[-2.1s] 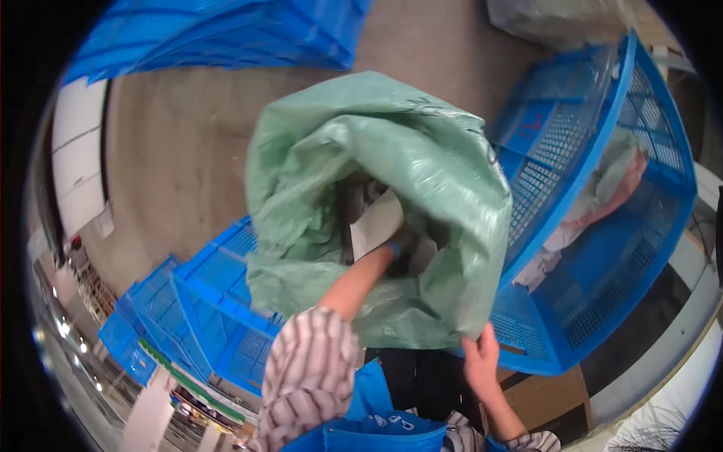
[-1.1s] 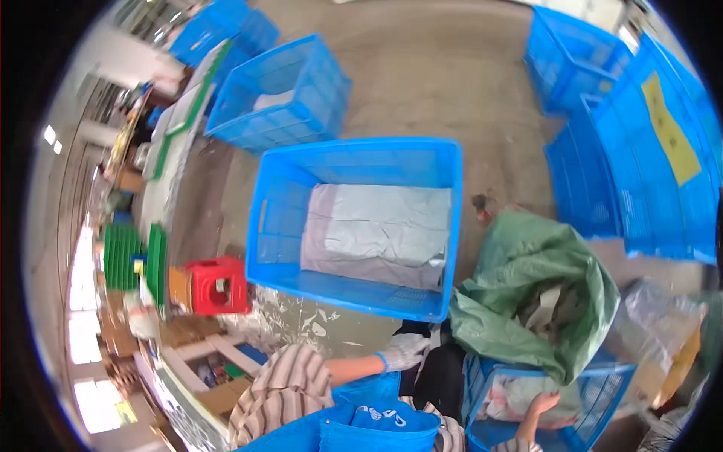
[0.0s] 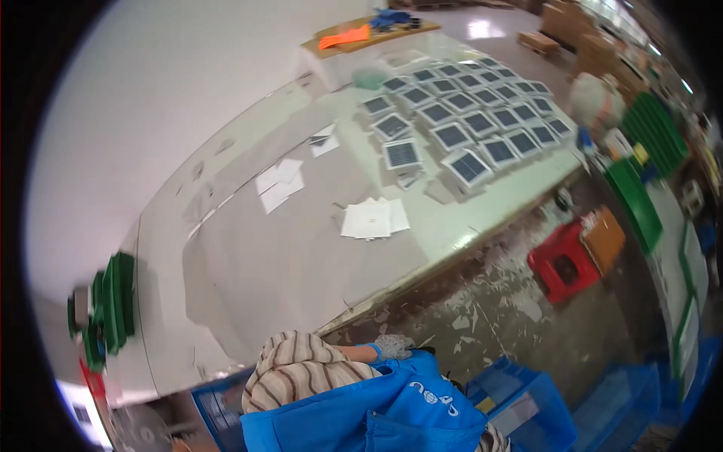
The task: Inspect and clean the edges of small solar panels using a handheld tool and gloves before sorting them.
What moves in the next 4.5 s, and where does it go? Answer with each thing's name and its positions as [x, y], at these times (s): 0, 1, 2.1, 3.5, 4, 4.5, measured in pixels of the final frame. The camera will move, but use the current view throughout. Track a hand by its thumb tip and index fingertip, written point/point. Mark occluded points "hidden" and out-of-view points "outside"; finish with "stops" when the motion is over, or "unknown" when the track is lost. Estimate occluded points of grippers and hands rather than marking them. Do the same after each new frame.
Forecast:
left hand: [411, 355]/[412, 345] [543, 263]/[539, 260] [572, 179]/[568, 180] [584, 198]/[579, 198] [597, 196]/[592, 194] [601, 150]/[599, 143]
right hand: [488, 395]/[488, 394] [550, 300]/[552, 299] [602, 198]/[602, 204] [596, 174]/[596, 171] [611, 150]/[610, 151] [606, 146]/[607, 146]

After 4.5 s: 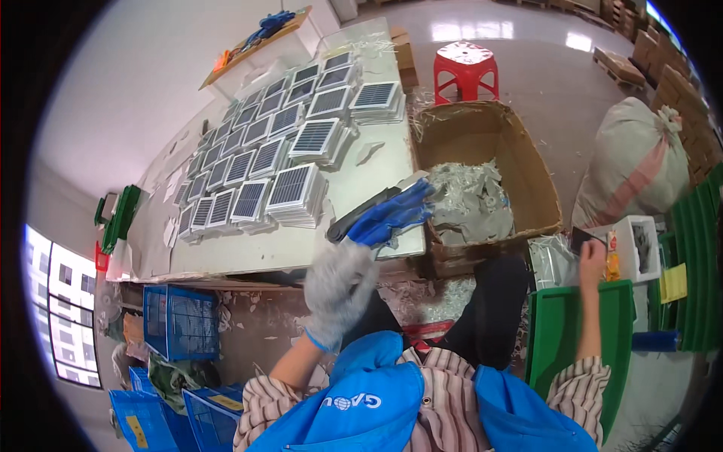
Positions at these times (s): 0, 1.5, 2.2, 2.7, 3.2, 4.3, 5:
left hand: [376, 270]/[365, 252] [374, 194]/[360, 163] [416, 301]/[419, 295] [414, 310]/[414, 300] [421, 315]/[421, 314] [451, 323]/[457, 317] [450, 337]/[458, 336]
right hand: [586, 245]/[590, 244] [484, 267]/[490, 271] [425, 301]/[435, 295] [417, 312]/[424, 327] [426, 319]/[422, 313] [432, 276]/[413, 268] [423, 276]/[403, 276]

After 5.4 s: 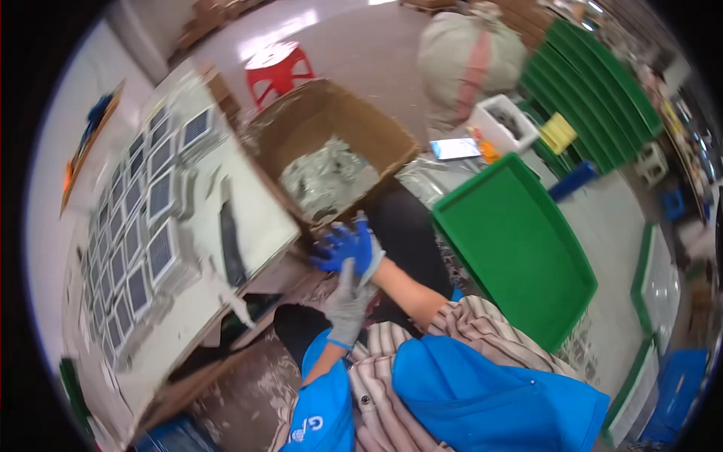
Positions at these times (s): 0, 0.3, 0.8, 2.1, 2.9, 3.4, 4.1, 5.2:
black utility knife: [230, 237] [230, 237] [230, 237] [230, 237] [294, 233] [300, 109] [210, 102] [316, 148]
stack of small solar panels: [200, 132] [200, 132] [200, 132] [200, 132] [200, 132] [200, 132] [221, 123] [219, 154]
small solar panel: [197, 128] [197, 128] [197, 128] [197, 128] [197, 128] [197, 128] [219, 120] [215, 149]
left hand: [372, 285]/[355, 260] [361, 281]/[335, 262] [363, 276]/[361, 277] [350, 306]/[344, 295] [309, 243]/[286, 222] [268, 203]/[256, 189] [221, 143]/[223, 138] [228, 173]/[212, 138]
right hand: [361, 217]/[335, 215] [360, 206]/[344, 203] [359, 219]/[339, 216] [382, 230]/[378, 230] [323, 219]/[311, 211] [284, 116]/[292, 118] [214, 115]/[221, 111] [322, 139]/[313, 157]

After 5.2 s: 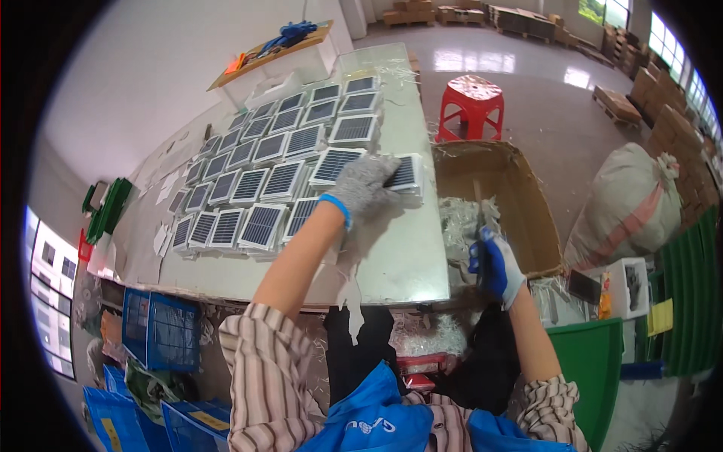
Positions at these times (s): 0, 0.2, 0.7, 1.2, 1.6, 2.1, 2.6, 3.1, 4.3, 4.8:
black utility knife: [482, 232] [478, 260] [476, 290] [472, 281] [430, 351] [450, 316] [467, 280] [464, 312] [469, 315] [455, 319]
small solar panel: [398, 173] [395, 176] [434, 272] [450, 280] [446, 280] [445, 285] [442, 288] [439, 286] [441, 289] [446, 292]
left hand: [398, 200]/[398, 158] [392, 180]/[388, 164] [433, 286]/[437, 264] [448, 267]/[453, 253] [447, 267]/[455, 250] [453, 271]/[456, 254] [440, 276]/[446, 261] [444, 271]/[445, 256] [443, 274]/[447, 259] [450, 279]/[444, 262]
right hand: [490, 225]/[473, 233] [479, 251]/[472, 252] [470, 286]/[465, 284] [452, 288]/[452, 282] [428, 345]/[432, 334] [456, 264]/[446, 258] [448, 292]/[446, 287] [443, 318]/[460, 305] [451, 321]/[463, 309] [451, 286]/[446, 277]

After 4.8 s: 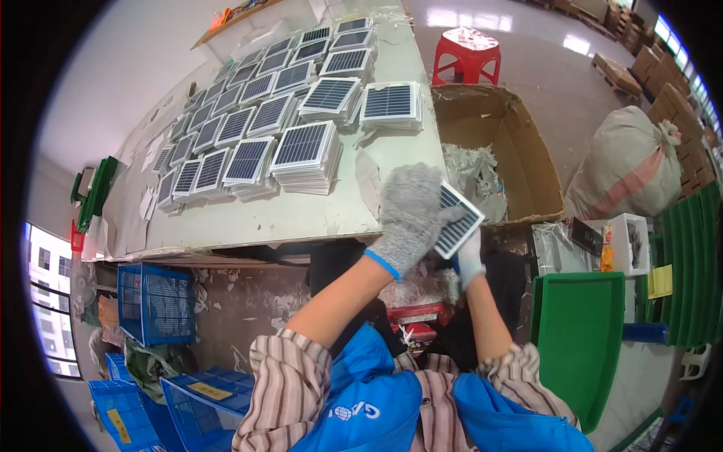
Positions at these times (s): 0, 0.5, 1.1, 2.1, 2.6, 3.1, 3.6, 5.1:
black utility knife: [454, 258] [423, 306] hidden [464, 207] [597, 300] [588, 290] [457, 248] hidden
small solar panel: [447, 218] [442, 215] [452, 220] [453, 215] [574, 301] [554, 301] stops
small solar panel: [389, 102] [389, 102] [389, 102] [389, 102] [394, 98] [437, 202] [450, 205] [451, 215]
left hand: [450, 207]/[442, 189] [446, 203]/[450, 187] [452, 207]/[454, 187] [444, 196]/[453, 181] [389, 105]/[392, 94] [439, 223]/[445, 202] [445, 195]/[451, 182] [453, 203]/[455, 184]
right hand: [448, 223]/[442, 214] [422, 292]/[423, 288] [462, 196]/[446, 193] [467, 221]/[465, 198] [583, 300]/[583, 307] [568, 291]/[571, 287] [436, 258]/[437, 252] [451, 193]/[433, 191]

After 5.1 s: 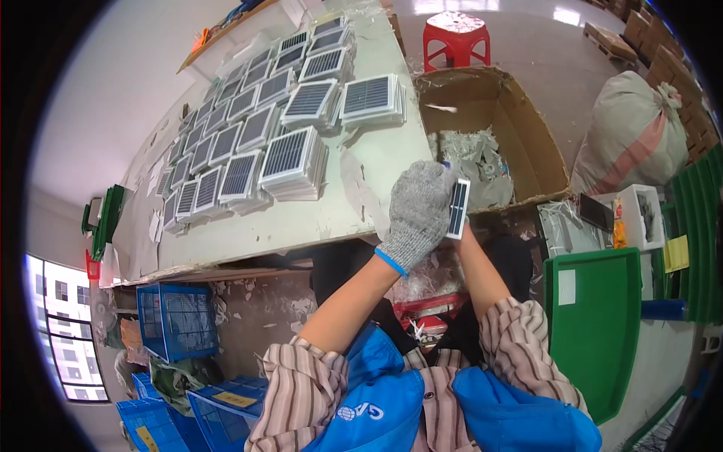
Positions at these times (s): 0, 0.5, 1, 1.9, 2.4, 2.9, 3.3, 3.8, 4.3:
black utility knife: hidden [444, 264] [449, 253] [459, 234] [477, 180] [567, 243] [588, 286] [491, 234] [470, 244]
small solar panel: [444, 207] [430, 203] [433, 207] [437, 201] [439, 202] [537, 229] [569, 292] [565, 286] [565, 286]
small solar panel: [368, 95] [368, 95] [368, 95] [368, 95] [368, 95] [373, 96] [403, 127] [444, 201] [443, 197]
left hand: [447, 194]/[447, 174] [435, 190]/[440, 172] [469, 191]/[468, 170] [436, 187]/[437, 169] [434, 188]/[442, 170] [372, 116]/[371, 91] [387, 130]/[406, 115] [435, 191]/[435, 172] [442, 179]/[436, 166]
right hand: [450, 183]/[432, 183] [430, 273]/[431, 264] [466, 190]/[453, 180] [442, 230]/[458, 212] [455, 197]/[462, 179] [554, 234]/[555, 237] [576, 289]/[581, 294] [474, 247]/[477, 242] [447, 248]/[457, 236]

